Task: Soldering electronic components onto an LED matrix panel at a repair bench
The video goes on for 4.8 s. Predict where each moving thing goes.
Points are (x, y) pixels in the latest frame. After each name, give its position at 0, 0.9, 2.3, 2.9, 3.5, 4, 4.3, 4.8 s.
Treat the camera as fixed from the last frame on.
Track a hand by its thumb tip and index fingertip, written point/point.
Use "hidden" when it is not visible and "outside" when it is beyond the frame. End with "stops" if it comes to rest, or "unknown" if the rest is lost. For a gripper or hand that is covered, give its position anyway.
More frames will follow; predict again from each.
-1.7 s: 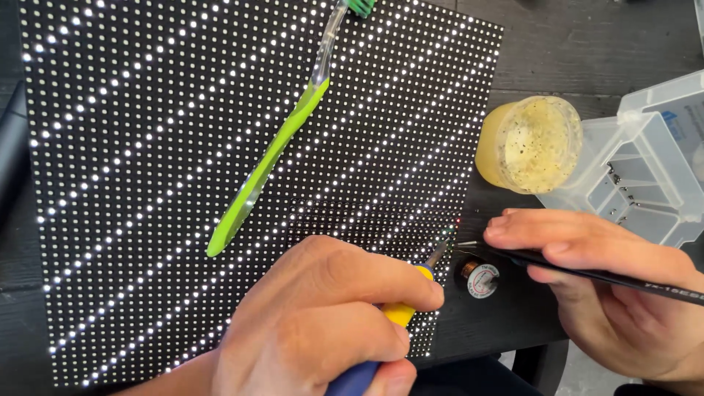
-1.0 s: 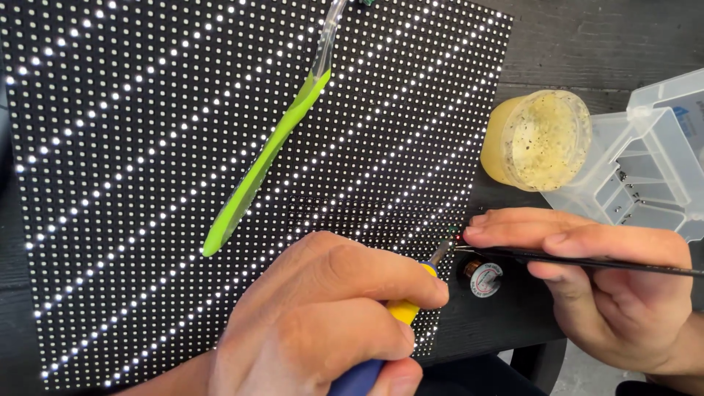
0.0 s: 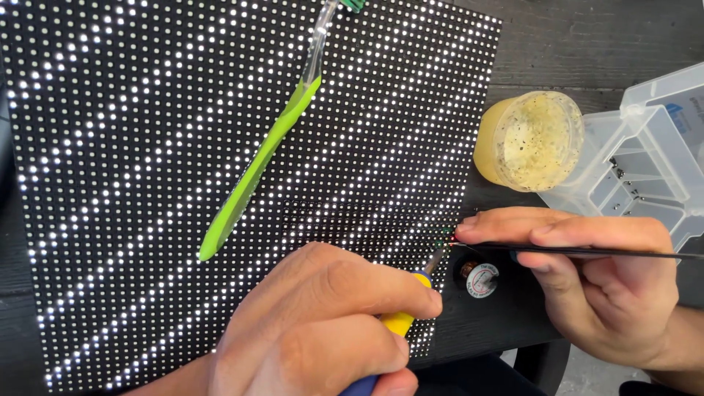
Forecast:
soldering iron with yellow and blue handle: (399, 319) (398, 327) (433, 314) (446, 313) (460, 313) stops
black tweezers: (580, 251) (588, 249) (588, 245) (589, 248) stops
left hand: (406, 380)/(386, 369) (381, 361)/(422, 327) (426, 343)/(451, 317) (455, 344)/(467, 316) (473, 326)/(483, 317) (463, 322)/(484, 316) (458, 319)/(486, 316) (461, 316)/(484, 316)

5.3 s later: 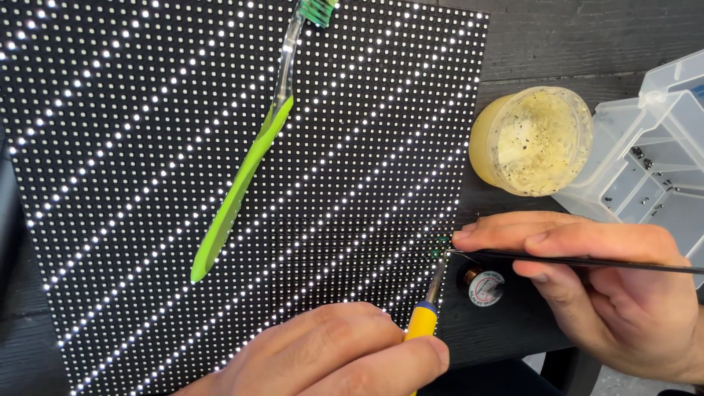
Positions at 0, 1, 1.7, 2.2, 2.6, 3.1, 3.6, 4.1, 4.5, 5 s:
left hand: (411, 364)/(440, 349) (409, 369)/(435, 354) (412, 357)/(438, 347) (409, 369)/(439, 347) (391, 381)/(442, 368) (400, 361)/(437, 368) (397, 383)/(436, 371) (398, 381)/(434, 375) (402, 376)/(436, 368) (406, 383)/(435, 372)

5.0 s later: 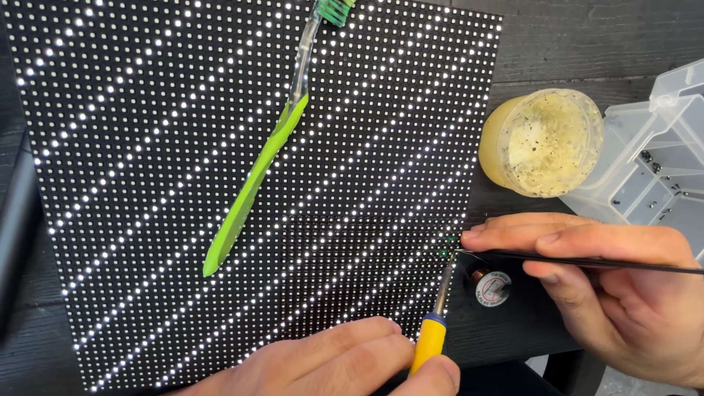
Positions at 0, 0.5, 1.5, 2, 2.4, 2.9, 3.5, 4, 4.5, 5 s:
left hand: (418, 383)/(447, 373) (413, 380)/(446, 373) (404, 370)/(430, 375) (397, 385)/(438, 378) (400, 380)/(439, 379) (396, 386)/(442, 377) (399, 380)/(432, 379) (393, 391)/(435, 379) (398, 381)/(440, 378) (392, 378)/(438, 376)

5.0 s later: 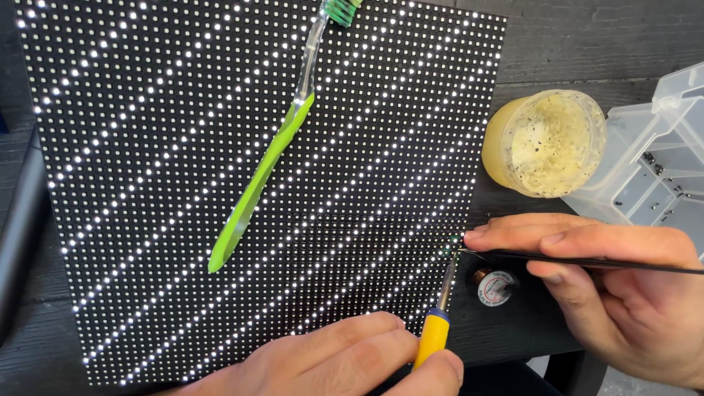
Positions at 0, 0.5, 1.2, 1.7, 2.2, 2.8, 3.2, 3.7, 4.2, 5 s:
left hand: (403, 374)/(448, 372) (428, 354)/(446, 362) (399, 381)/(445, 377) (421, 344)/(440, 365) (398, 387)/(444, 378) (414, 364)/(441, 374) (406, 381)/(445, 370) (420, 355)/(447, 355) (412, 371)/(443, 368) (423, 357)/(443, 357)

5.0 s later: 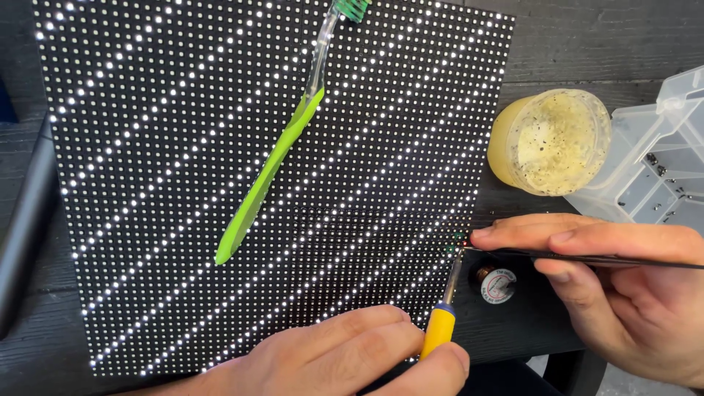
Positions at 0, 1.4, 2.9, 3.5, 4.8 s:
soldering iron with yellow and blue handle: (438, 337) (435, 343) outside outside outside
black tweezers: (591, 260) (591, 260) hidden (524, 182) (532, 185)
left hand: (432, 353)/(452, 353) (408, 373)/(449, 377) outside unknown
right hand: (559, 264)/(547, 237) (558, 270)/(547, 239) (564, 311)/(593, 276) (517, 245)/(532, 219) (609, 338)/(678, 285)

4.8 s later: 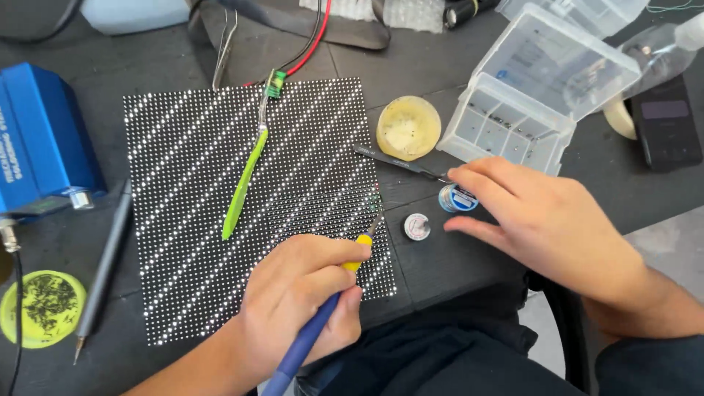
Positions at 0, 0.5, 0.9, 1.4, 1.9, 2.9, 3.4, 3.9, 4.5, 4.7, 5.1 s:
soldering iron with yellow and blue handle: (345, 272) (333, 243) (331, 231) (343, 236) stops
blue spool of solder wire: (458, 198) (490, 196) (455, 195) (452, 206) (438, 213) (439, 221) (430, 219) (429, 220) (430, 220) (433, 219) (441, 210)
left hand: (356, 288)/(349, 278) (338, 266)/(337, 260) (336, 245)/(325, 259) (348, 258)/(351, 239) (336, 247)/(354, 237) (338, 240)/(352, 232) (341, 245)/(355, 235) (336, 243)/(353, 236) (337, 246)/(353, 237) (339, 241)/(350, 234) (333, 249)/(349, 240)
right hand: (451, 225)/(458, 178) (453, 193)/(441, 175) (394, 176)/(390, 175) (397, 194)/(384, 177) (385, 204)/(377, 181) (387, 210)/(381, 195) (375, 203)/(373, 185) (373, 202)/(371, 186) (373, 204)/(371, 187) (374, 204)/(374, 186) (377, 204)/(379, 193)

